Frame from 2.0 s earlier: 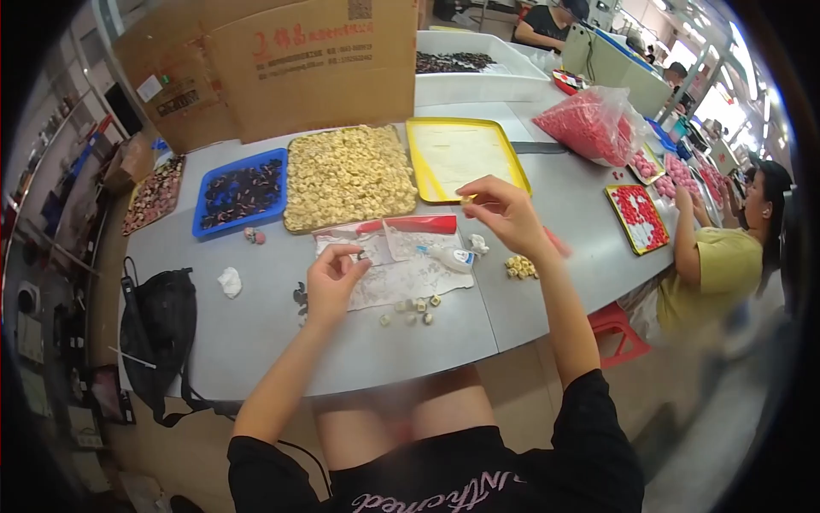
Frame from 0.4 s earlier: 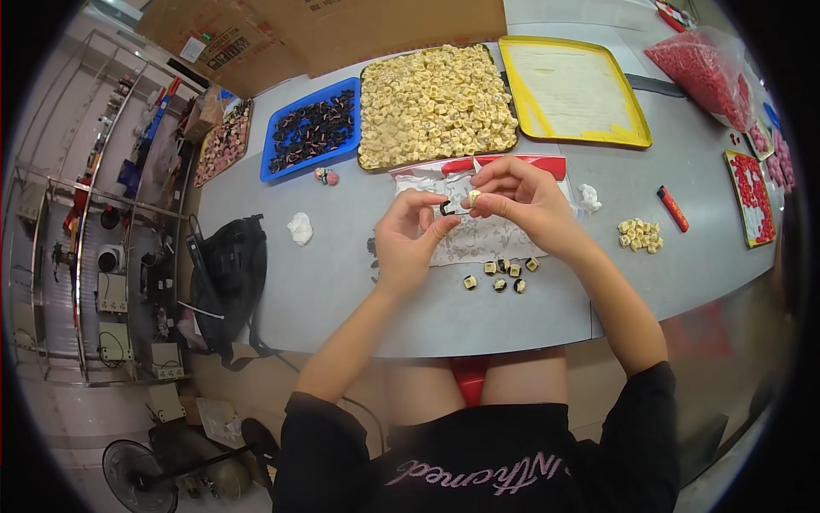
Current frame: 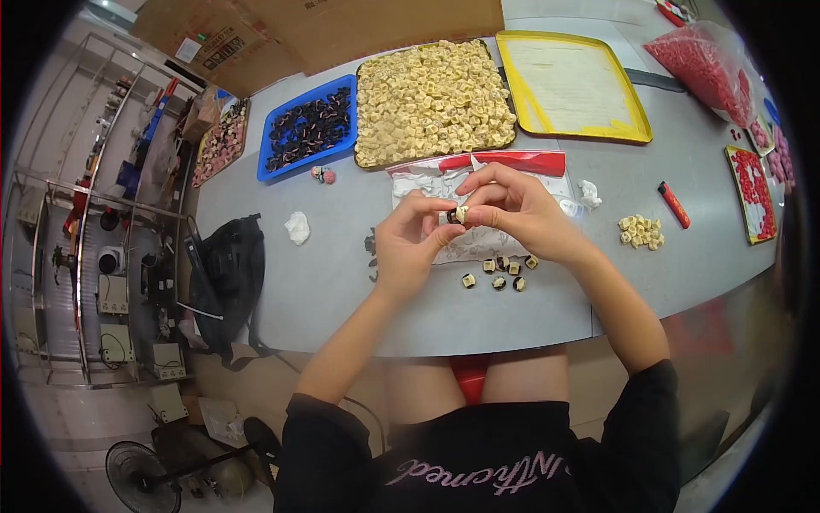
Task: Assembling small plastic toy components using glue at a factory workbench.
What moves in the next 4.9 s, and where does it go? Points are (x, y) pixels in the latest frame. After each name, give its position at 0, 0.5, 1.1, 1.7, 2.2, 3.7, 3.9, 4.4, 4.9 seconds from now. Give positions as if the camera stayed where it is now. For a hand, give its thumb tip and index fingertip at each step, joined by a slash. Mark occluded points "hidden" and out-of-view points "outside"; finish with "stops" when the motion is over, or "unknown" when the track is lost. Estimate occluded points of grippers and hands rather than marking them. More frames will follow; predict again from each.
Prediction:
cream plastic toy head: (461, 214) (457, 219) (464, 235) (481, 283) (486, 304) (476, 239) stops
black curved plastic piece: (452, 215) (450, 219) (458, 235) (474, 282) (480, 304) (472, 243) (473, 241) (471, 241) hidden
left hand: (464, 231)/(453, 206) (459, 234)/(453, 210) (470, 251)/(459, 224) (485, 290)/(470, 272) (485, 314)/(476, 300) (469, 245)/(483, 234) (469, 243)/(487, 229) (467, 241)/(490, 231) (462, 235)/(488, 232)
right hand: (472, 215)/(464, 194) (463, 220)/(446, 219) (469, 237)/(448, 234) (487, 296)/(471, 283) (492, 310)/(478, 305) (474, 252)/(461, 232) stops

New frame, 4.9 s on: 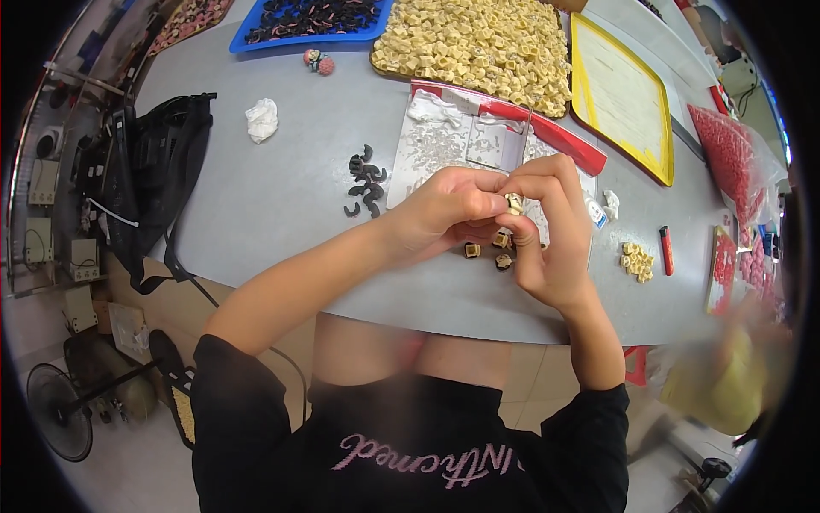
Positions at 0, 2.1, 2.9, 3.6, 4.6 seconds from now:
cream plastic toy head: (514, 203) (481, 152) stops
left hand: (504, 201)/(522, 205) (475, 158)/(467, 166) (474, 160)/(467, 167) (473, 160)/(475, 165) (476, 165)/(480, 169)

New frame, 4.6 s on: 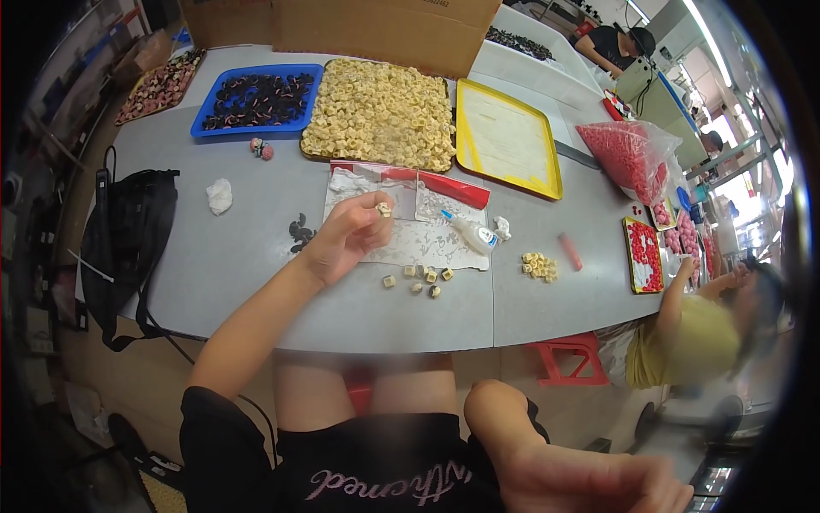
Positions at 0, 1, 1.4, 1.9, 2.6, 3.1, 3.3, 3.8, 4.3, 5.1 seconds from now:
right hand: outside outside outside outside outside outside outside (624, 494)/(627, 490) (537, 326)/(555, 297) (525, 361)/(549, 303)

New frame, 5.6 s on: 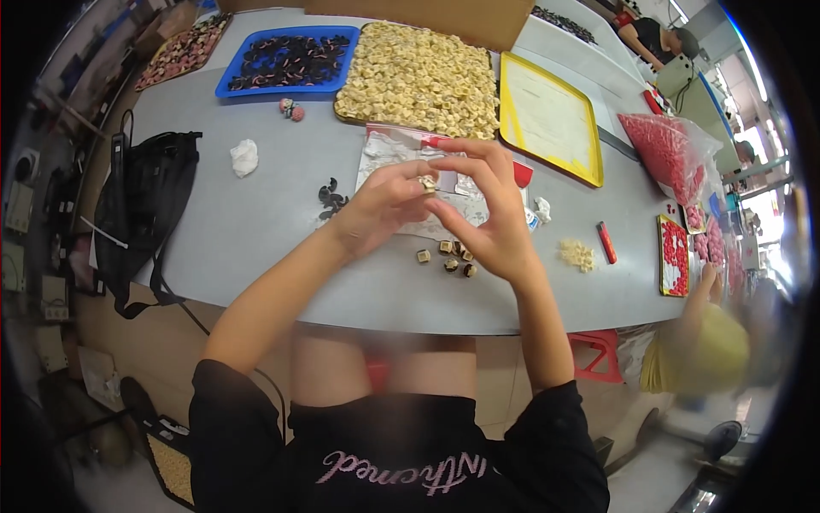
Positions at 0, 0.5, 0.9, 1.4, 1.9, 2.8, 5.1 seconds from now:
cream plastic toy head: (428, 185) (436, 205) (436, 207) (433, 190) (442, 196) (436, 240) hidden
black curved plastic piece: hidden (431, 208) (431, 210) (428, 191) (435, 197) hidden hidden
left hand: (420, 183)/(443, 179) (432, 205)/(456, 198) (429, 211)/(450, 205) (434, 205)/(430, 185) (430, 207)/(434, 186) (416, 165)/(416, 152) (426, 265)/(399, 228)
right hand: (438, 206)/(441, 167) (439, 213)/(434, 193) (441, 216)/(435, 194) (445, 202)/(457, 153) (444, 215)/(439, 188) (447, 252)/(443, 239) (417, 251)/(419, 234)

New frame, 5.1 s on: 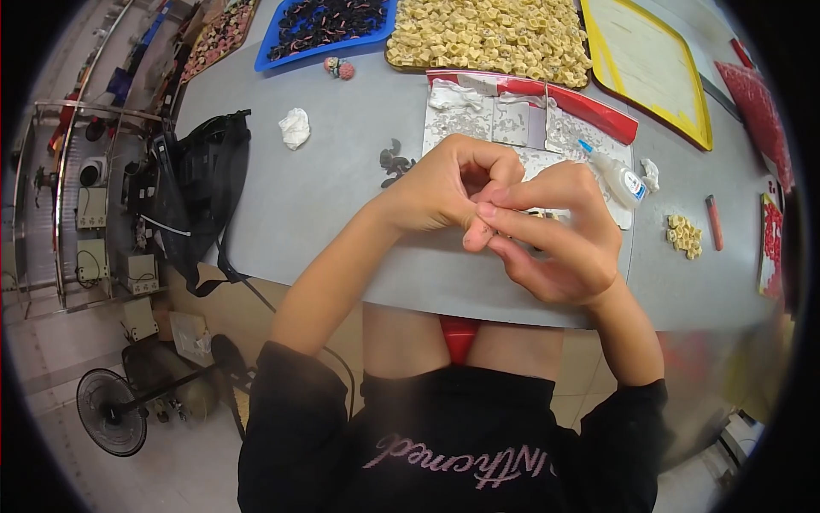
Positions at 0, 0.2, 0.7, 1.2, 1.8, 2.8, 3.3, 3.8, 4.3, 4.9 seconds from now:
left hand: (507, 249)/(475, 200) (511, 248)/(483, 197) (504, 215)/(478, 182) (460, 236)/(487, 195) (499, 254)/(502, 218) (479, 254)/(520, 239) (456, 262)/(513, 250) (460, 223)/(509, 223) (468, 204)/(516, 222) (491, 251)/(525, 232)
right hand: (496, 232)/(493, 216) (503, 226)/(497, 209) (500, 213)/(491, 197) (531, 204)/(524, 183) (467, 232)/(446, 221) (480, 229)/(468, 207) unknown

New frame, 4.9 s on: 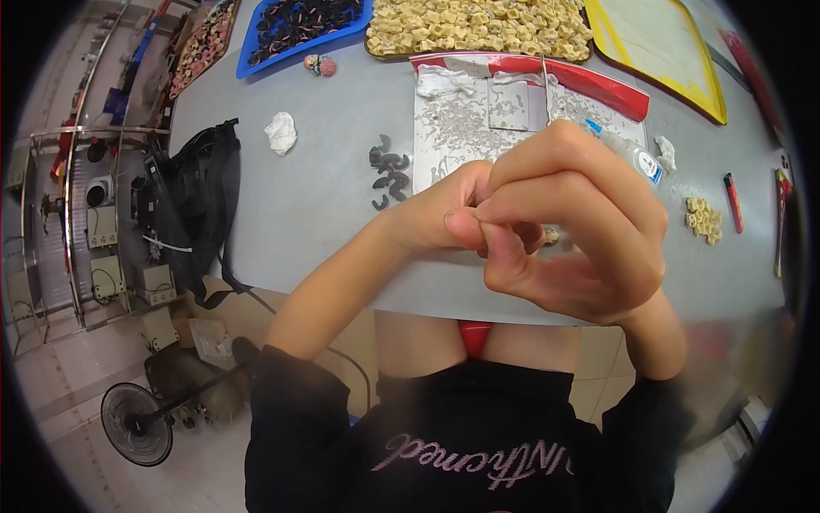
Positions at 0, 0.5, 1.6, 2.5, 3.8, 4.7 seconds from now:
left hand: (486, 260)/(528, 229) (519, 257)/(529, 237) (507, 280)/(515, 248) (509, 257)/(521, 235) (497, 293)/(509, 255) (513, 286)/(528, 244)
right hand: (491, 210)/(500, 200) (502, 232)/(480, 220) (483, 246)/(479, 227) (507, 234)/(496, 216) (498, 272)/(466, 252) (501, 259)/(485, 244)

